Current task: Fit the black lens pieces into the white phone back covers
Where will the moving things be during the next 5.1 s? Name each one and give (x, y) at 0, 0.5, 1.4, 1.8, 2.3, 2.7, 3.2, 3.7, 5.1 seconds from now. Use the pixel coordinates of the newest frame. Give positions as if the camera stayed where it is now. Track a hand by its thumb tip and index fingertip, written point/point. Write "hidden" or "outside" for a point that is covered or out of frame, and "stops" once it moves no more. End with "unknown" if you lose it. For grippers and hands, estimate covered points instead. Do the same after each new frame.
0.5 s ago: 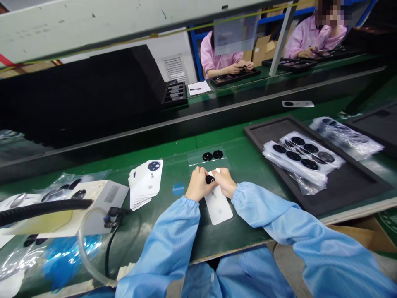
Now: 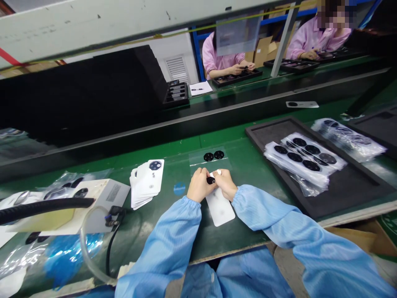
left hand: (214, 182)/(210, 179) (213, 175)/(210, 174) (219, 188)/(212, 181) (216, 187)/(211, 180) (215, 185)/(210, 179) (215, 186)/(209, 177) (213, 185)/(209, 176) (214, 183)/(209, 175) (218, 179)/(213, 169)

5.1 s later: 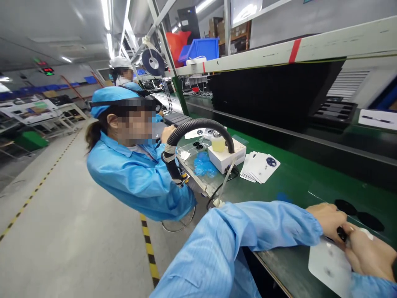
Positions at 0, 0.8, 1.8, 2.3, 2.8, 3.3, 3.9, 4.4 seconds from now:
black round lens piece: (342, 233) (340, 233) (338, 233) (343, 234) (341, 234) (335, 231) (336, 232) (324, 225)
white phone back cover: hidden hidden (324, 255) (338, 261) (334, 259) (323, 255) (322, 255) (321, 251)
small white wipe: hidden hidden (354, 232) (367, 234) (366, 234) (353, 230) stops
left hand: (345, 246)/(345, 230) (350, 239)/(344, 228) (337, 242)/(340, 231) (351, 247)/(344, 226) (344, 245)/(340, 230) (338, 241)/(339, 230) (339, 240)/(340, 230) (334, 235)/(333, 221)

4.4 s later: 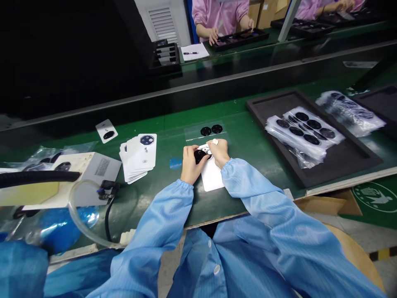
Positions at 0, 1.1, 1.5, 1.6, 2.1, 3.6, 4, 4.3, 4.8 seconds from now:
black round lens piece: (200, 156) (186, 154) (187, 154) (187, 153) (186, 153) (199, 156) stops
white phone back cover: (211, 170) (215, 177) stops
small white wipe: (215, 142) (221, 146) (216, 153) (215, 153) (212, 147) hidden (212, 160) (212, 165) (212, 165)
left hand: (207, 156)/(201, 148) (178, 150)/(188, 144) (180, 151)/(187, 144) (179, 151)/(187, 144) (177, 150)/(185, 143) (201, 160)/(199, 147) (202, 159)/(202, 154) stops
right hand: (206, 138)/(207, 140) (212, 147)/(214, 141) (212, 146)/(213, 146) (211, 146)/(211, 147) (210, 145)/(210, 144) (215, 164)/(205, 164) (216, 159)/(210, 161) (218, 167)/(210, 167) (217, 164)/(211, 167)

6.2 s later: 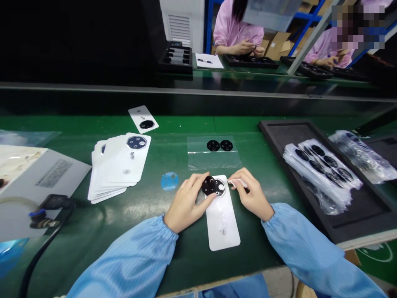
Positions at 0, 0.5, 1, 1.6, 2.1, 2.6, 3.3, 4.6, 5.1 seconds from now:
left hand: (214, 194)/(211, 173) (216, 196)/(220, 178) (217, 195)/(219, 175) (217, 194)/(219, 174) (217, 194)/(220, 175) (217, 192)/(220, 173) (215, 193)/(214, 170) (215, 192)/(215, 163) (215, 191)/(219, 162)
right hand: (234, 179)/(228, 182) (235, 182)/(229, 185) (235, 182)/(228, 184) (235, 181)/(228, 185) (235, 182)/(229, 185) (235, 183)/(229, 187) (237, 189)/(231, 191) stops

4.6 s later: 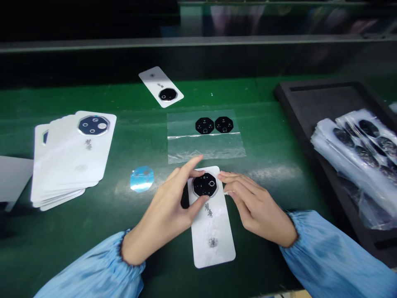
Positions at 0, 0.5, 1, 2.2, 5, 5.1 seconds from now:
black round lens piece: (205, 185) (205, 184) (206, 185) (196, 187) (121, 54) (121, 54)
small white wipe: (227, 192) (228, 192) (227, 192) hidden hidden (254, 143)
left hand: (203, 195)/(202, 156) (203, 193)/(208, 155) (201, 195)/(210, 159) (205, 209)/(195, 163) (355, 204)/(361, 190) (232, 160)/(232, 146)
right hand: (237, 195)/(222, 199) (235, 194)/(222, 197) (235, 195)/(222, 198) (224, 198)/(212, 197) unknown

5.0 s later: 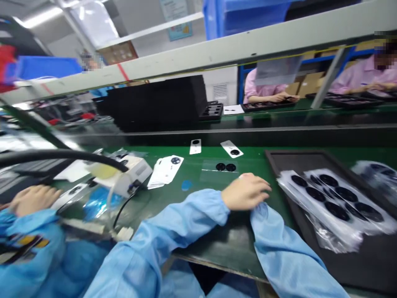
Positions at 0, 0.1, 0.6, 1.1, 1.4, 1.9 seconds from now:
white phone back cover: (172, 169) (172, 169) (167, 166) (215, 214) (217, 214) (220, 217)
left hand: (261, 192)/(269, 190) (218, 171)/(221, 168) (165, 162)/(162, 160) (204, 212)/(201, 189) (212, 199)/(218, 194) (224, 190)/(222, 189)

